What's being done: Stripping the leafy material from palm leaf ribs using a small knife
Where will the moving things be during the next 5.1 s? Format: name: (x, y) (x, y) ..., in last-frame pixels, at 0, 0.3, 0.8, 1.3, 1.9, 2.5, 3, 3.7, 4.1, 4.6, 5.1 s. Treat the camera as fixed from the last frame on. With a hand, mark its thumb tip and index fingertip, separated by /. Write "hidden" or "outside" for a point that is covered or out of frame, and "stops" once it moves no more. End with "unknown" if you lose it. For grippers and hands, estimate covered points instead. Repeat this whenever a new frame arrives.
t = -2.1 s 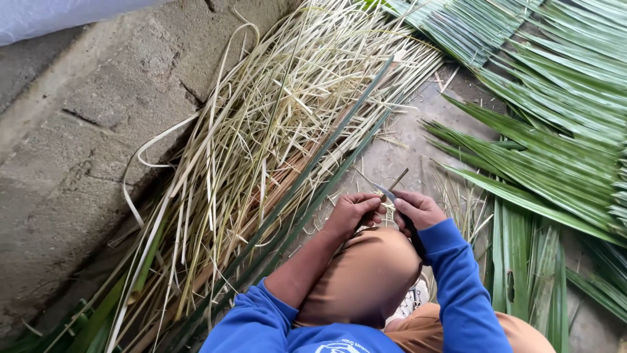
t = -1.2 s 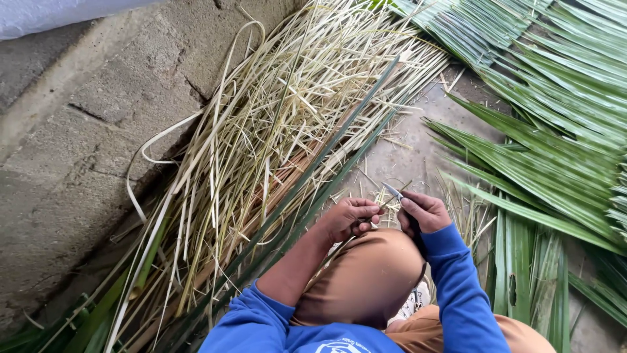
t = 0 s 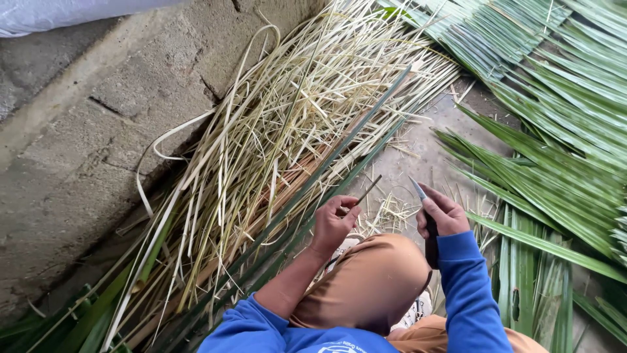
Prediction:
small knife with dark handle: (428, 214) (415, 217) (412, 213) (413, 214) (411, 216) (418, 216) (429, 216) (416, 216) (416, 217) (419, 217) (471, 227)
long thin palm leaf rib: (353, 205) (354, 201) (394, 203) (390, 208) (392, 209) (385, 218) (372, 221) (393, 207) (388, 212) (386, 215) (358, 224)
left hand: (361, 208)/(357, 202) (361, 201)/(362, 200) (392, 199)/(395, 201) (389, 206)/(390, 208) (391, 206)/(392, 207) (381, 217)/(384, 220) (371, 218)/(373, 217) (392, 210)/(395, 207) (386, 217)/(389, 216) (382, 221)/(386, 220) (355, 229)/(358, 227)
right hand: (427, 200)/(422, 183) (414, 206)/(406, 190) (409, 206)/(398, 190) (412, 207)/(403, 195) (410, 209)/(402, 199) (417, 208)/(410, 198) (423, 201)/(419, 188) (413, 204)/(407, 194) (414, 206)/(411, 200) (415, 205)/(414, 201) (464, 195)/(459, 187)

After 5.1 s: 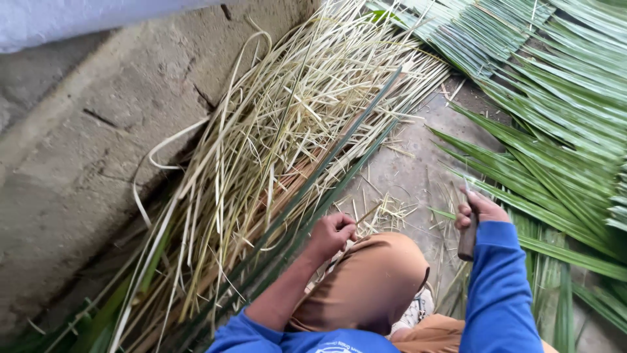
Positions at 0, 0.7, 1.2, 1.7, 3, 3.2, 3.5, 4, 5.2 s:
small knife with dark handle: (470, 224) (414, 221) (414, 217) (414, 219) (419, 228) (419, 224) (420, 225) (417, 223) (415, 221)
long thin palm leaf rib: (358, 222) (377, 211) (392, 201) (392, 204) (360, 231) (359, 212) (376, 204) (391, 208) (391, 207)
left hand: (355, 227)/(358, 225) (374, 217)/(377, 214) (390, 197)/(390, 198) (393, 200)/(392, 205) (375, 230)/(376, 231) (363, 208)/(364, 209) (377, 201)/(381, 202) (392, 206)/(391, 205) (393, 203)/(392, 202)
right hand: (463, 192)/(458, 184) (407, 203)/(399, 189) (411, 206)/(402, 190) (410, 208)/(400, 191) (410, 216)/(397, 201) (413, 208)/(403, 190) (414, 209)/(403, 192) (408, 208)/(396, 196) (409, 206)/(396, 194)

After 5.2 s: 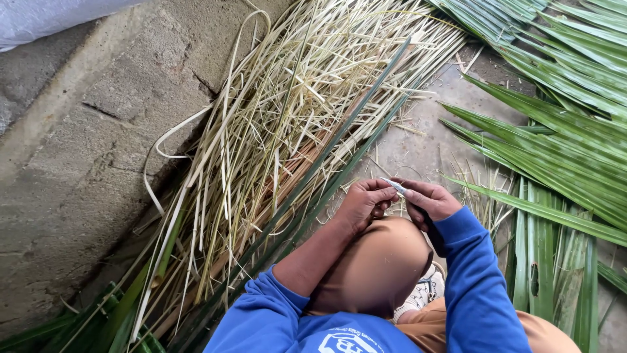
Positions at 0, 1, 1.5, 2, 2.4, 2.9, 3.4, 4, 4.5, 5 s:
small knife with dark handle: (417, 207) (470, 204) (420, 207) (438, 215) (428, 210) (416, 212) stops
long thin palm leaf rib: (391, 193) (355, 190) (393, 187) (386, 190) (387, 196) (391, 186) (394, 186) (392, 188) (391, 190) (382, 183)
left hand: (393, 189)/(392, 188) (365, 184)/(370, 181) (397, 183)/(399, 183) (392, 186)/(394, 183) (383, 200)/(385, 194) (389, 193)/(393, 188) (393, 191)/(393, 190) (391, 191)/(392, 194) (389, 191)/(390, 191) (382, 185)/(384, 185)
right hand: (410, 191)/(396, 179) (466, 174)/(455, 161) (413, 189)/(403, 173) (430, 185)/(423, 168) (420, 187)/(412, 175) (409, 193)/(401, 180) (410, 192)/(403, 179) (405, 192)/(396, 180) (407, 195)/(396, 182) (410, 195)/(397, 182)

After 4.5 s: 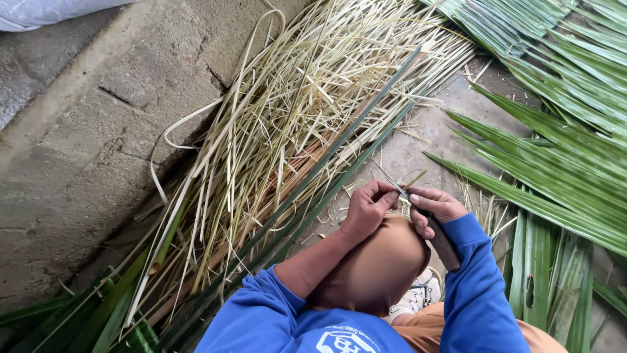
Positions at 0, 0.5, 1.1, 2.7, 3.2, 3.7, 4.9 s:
small knife with dark handle: (424, 216) (427, 216) hidden (377, 211) (377, 211) (377, 211) hidden
long thin palm leaf rib: (399, 193) (390, 185) (383, 186) (453, 176) (412, 218) (366, 185) (440, 200)
left hand: (397, 194)/(398, 194) (391, 187)/(392, 188) (391, 182)/(394, 176) (298, 279)/(298, 279) (218, 300)/(216, 303) unknown
right hand: (415, 199)/(404, 185) (418, 199)/(405, 185) (426, 225)/(447, 210) outside unknown

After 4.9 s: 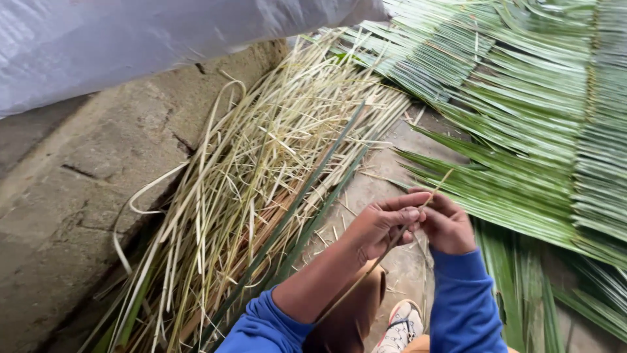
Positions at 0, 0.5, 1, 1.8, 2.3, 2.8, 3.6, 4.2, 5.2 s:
long thin palm leaf rib: (397, 238) (410, 246) (406, 247) (401, 247) (397, 239) (401, 238) (391, 230) (391, 234) (400, 233)
left hand: (415, 213)/(422, 196) (433, 226)/(441, 208) (424, 224)/(436, 210) (417, 217)/(426, 204) (407, 208)/(416, 196) (427, 194)/(434, 208) (403, 168)/(400, 203) (394, 165)/(396, 198) (391, 169)/(398, 197)
right hand: (423, 213)/(421, 198) (461, 210)/(460, 194) (461, 214)/(463, 207) (437, 221)/(448, 217) (422, 224)/(432, 222) (446, 229)/(454, 227) (412, 235)/(422, 233) (414, 232)/(423, 231) (417, 212)/(422, 206)

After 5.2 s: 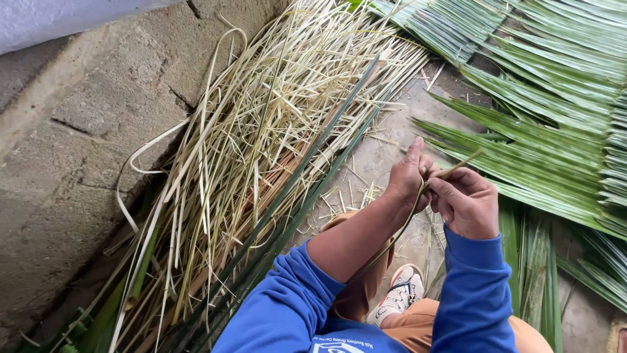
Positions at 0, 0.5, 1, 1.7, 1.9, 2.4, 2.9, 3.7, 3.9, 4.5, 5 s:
long thin palm leaf rib: (416, 204) (420, 203) (419, 194) (419, 193) (417, 194) (432, 188) (419, 193) (423, 191) (423, 189) (403, 198) (413, 197)
left hand: (411, 135)/(416, 167) (412, 135)/(417, 166) (420, 129)/(424, 162) (422, 128)/(422, 163) (418, 126)/(419, 160) (426, 123)/(435, 161) (411, 127)/(420, 161) (435, 123)/(442, 162) (436, 127)/(433, 160) (402, 118)/(406, 146) (426, 124)/(423, 156)
right hand: (439, 182)/(445, 177) (438, 188)/(443, 180) (424, 198)/(431, 189) (432, 185)/(439, 179) (426, 193)/(432, 185) (441, 183)/(448, 176) (436, 180)/(442, 173) (432, 192)/(437, 183) (433, 188)/(440, 179) (409, 206)/(415, 197) (418, 200)/(425, 191)

